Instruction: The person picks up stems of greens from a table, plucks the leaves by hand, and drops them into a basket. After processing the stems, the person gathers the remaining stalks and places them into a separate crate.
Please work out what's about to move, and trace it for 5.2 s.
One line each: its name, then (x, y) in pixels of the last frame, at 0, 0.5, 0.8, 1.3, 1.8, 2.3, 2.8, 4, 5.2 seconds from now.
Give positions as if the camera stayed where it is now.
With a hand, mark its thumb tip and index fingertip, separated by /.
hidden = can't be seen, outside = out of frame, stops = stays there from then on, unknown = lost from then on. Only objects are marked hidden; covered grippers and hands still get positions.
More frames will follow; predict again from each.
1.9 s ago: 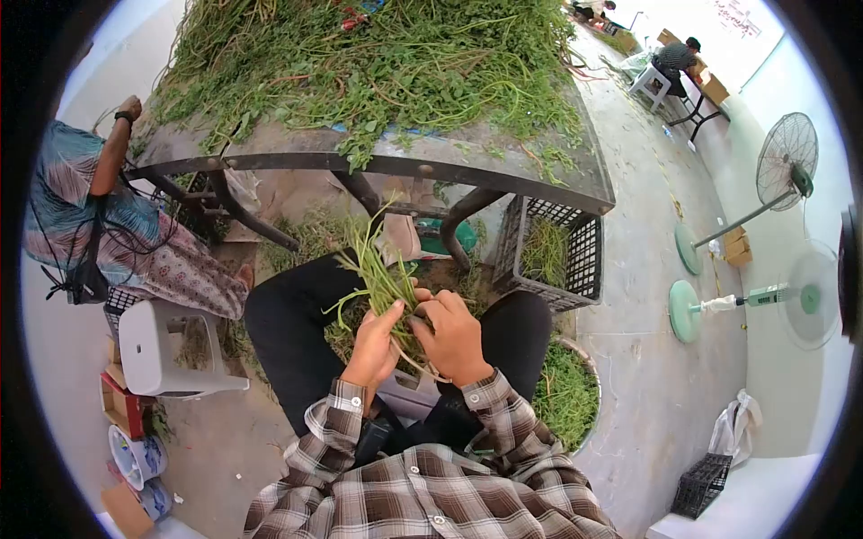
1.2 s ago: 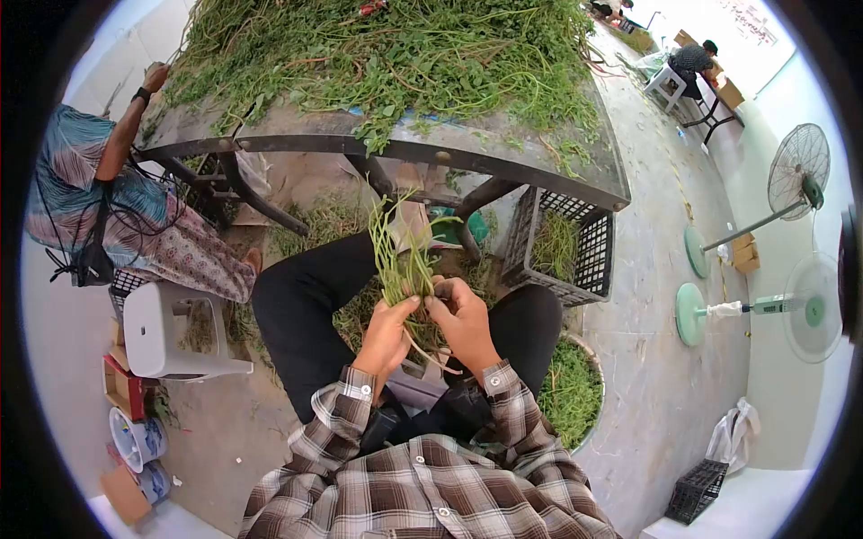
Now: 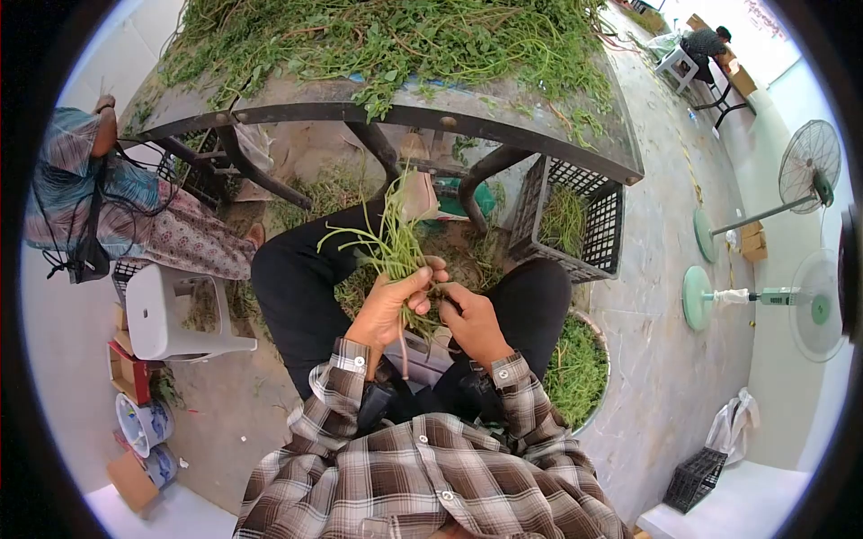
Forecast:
bunch of green stalks: (402, 264) (418, 265) (441, 266) (403, 242) (445, 234) (360, 230) (369, 238) (371, 249) (369, 252)
left hand: (427, 270)/(435, 261) (431, 272)/(426, 300) (446, 276)/(434, 281) (421, 243)/(418, 273) (443, 253)/(435, 264) (362, 200)/(377, 227) (362, 209)/(379, 230) (380, 231)/(397, 255) (380, 236)/(396, 265)
right hand: (441, 303)/(439, 290) (432, 314)/(440, 314) (435, 312)/(443, 314) (436, 286)/(439, 290) (477, 244)/(481, 243) (474, 267)/(466, 263) (451, 297)/(455, 271) (414, 317)/(411, 321) (417, 310)/(418, 315)

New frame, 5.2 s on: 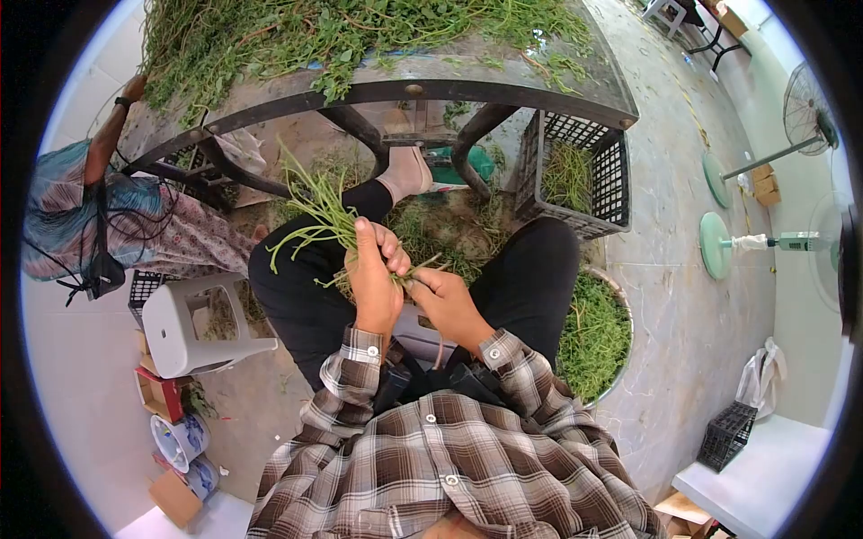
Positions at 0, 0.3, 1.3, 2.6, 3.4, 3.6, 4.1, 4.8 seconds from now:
bunch of green stalks: (351, 236) (364, 240) (365, 235) (345, 231) (377, 222) (400, 223) (482, 236) (424, 306)
left hand: (357, 218)/(378, 244) (372, 224)/(388, 254) (376, 220)/(387, 253) (352, 214)/(369, 240) (396, 215)/(400, 246) (422, 228)/(421, 255) (480, 255)/(472, 255) (436, 344)/(418, 394)
right hand: (410, 288)/(413, 292) (446, 265)/(453, 268) (416, 290)/(417, 290) (406, 303)/(407, 312) (429, 293)/(431, 288) (439, 303)/(441, 299) (451, 313)/(452, 303) (486, 433)/(498, 424)

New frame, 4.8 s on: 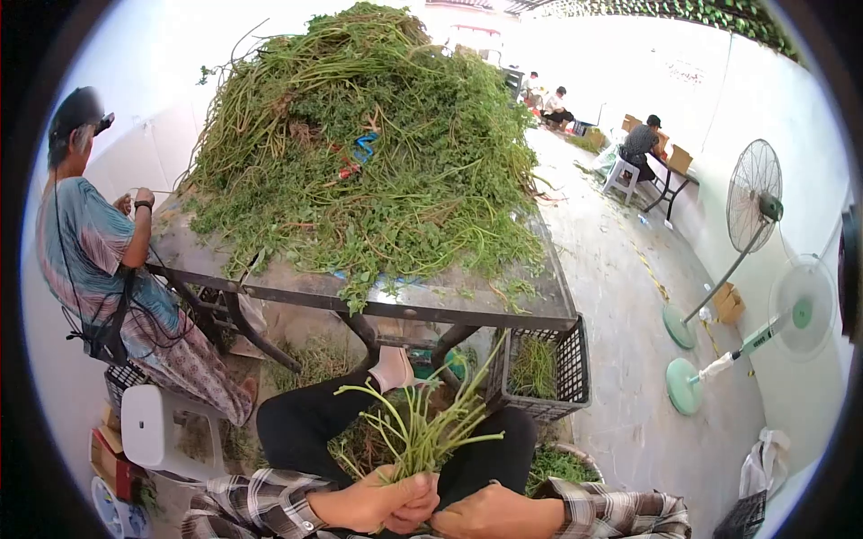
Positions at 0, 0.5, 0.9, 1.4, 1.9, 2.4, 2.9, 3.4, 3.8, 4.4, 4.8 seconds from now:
bunch of green stalks: (415, 455) (399, 432) (380, 378) (392, 403) (376, 427) (334, 395) (392, 435) (325, 405) (380, 419) (440, 453) (464, 450)
left hand: (424, 472)/(410, 504) (406, 438)/(400, 478) (385, 374)/(401, 411) (397, 406)/(407, 439) (373, 437)/(376, 477) (330, 401)/(365, 438) (389, 439)/(394, 483) (323, 413)/(323, 456) (397, 427)/(390, 446) (457, 487)/(454, 485) (454, 485)/(454, 489)
right hand: (455, 537)/(463, 529) (459, 523)/(466, 518) (431, 464)/(434, 462) (426, 475)/(415, 473) (420, 513)/(434, 509) (404, 473)/(397, 475) (424, 517)/(434, 512) (512, 456)/(516, 454) (589, 487)/(594, 475) (449, 486)/(423, 465) (440, 455)/(435, 473)

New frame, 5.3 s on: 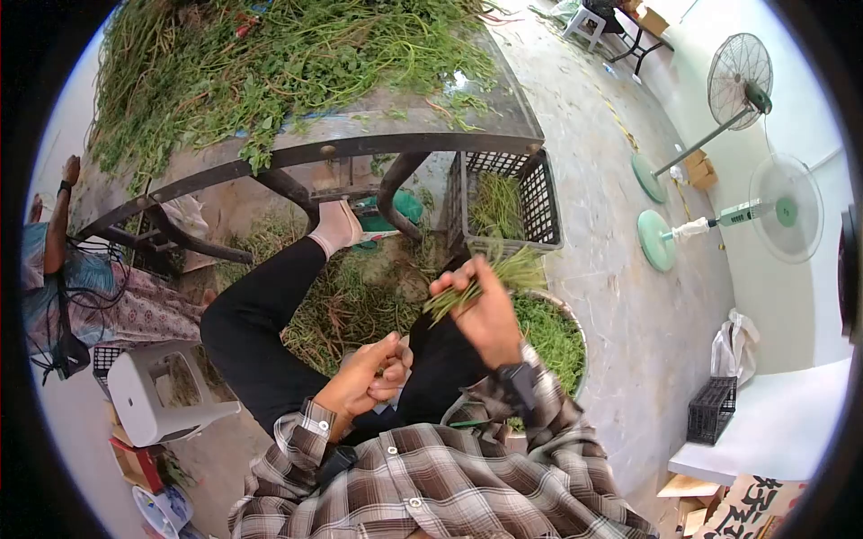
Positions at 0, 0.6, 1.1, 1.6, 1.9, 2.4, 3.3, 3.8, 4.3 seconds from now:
left hand: (393, 336)/(405, 362) (361, 313)/(376, 327) (337, 310)/(351, 319) (345, 319)/(352, 302) (352, 326)/(360, 309) (348, 327)/(359, 314) (361, 336)/(375, 325) (362, 332)/(377, 321) (375, 314)/(389, 308)
right hand: (482, 254)/(470, 272) (413, 312)/(405, 316) (358, 360)/(365, 380) (473, 255)/(463, 267) (393, 331)/(389, 340) (404, 330)/(394, 338) (453, 334)/(439, 334) (447, 335)/(434, 334) (456, 330)/(443, 328)

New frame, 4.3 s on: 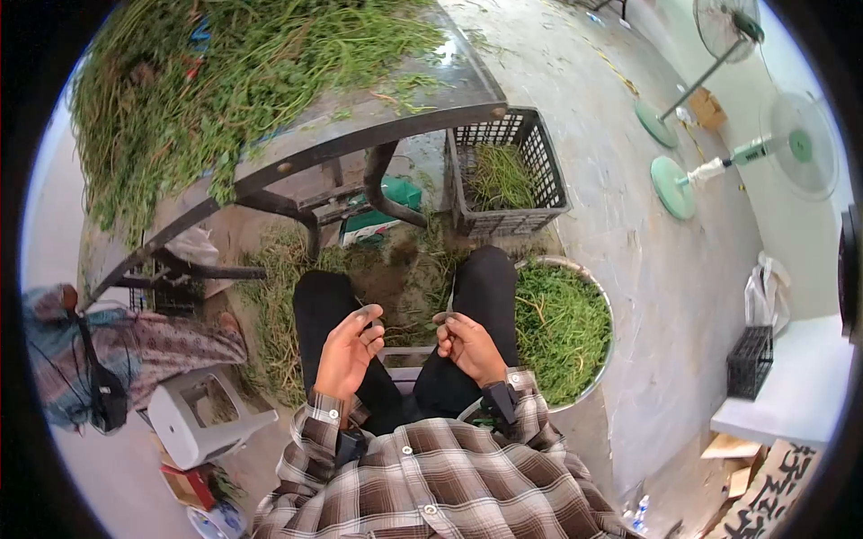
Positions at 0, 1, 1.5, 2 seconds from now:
left hand: (358, 317)/(374, 309) (396, 131)/(402, 96) (428, 128)/(390, 96) (400, 124)/(367, 91)
right hand: (451, 319)/(437, 318) (457, 232)/(454, 237) (420, 245)/(421, 239) (408, 248)/(408, 251)

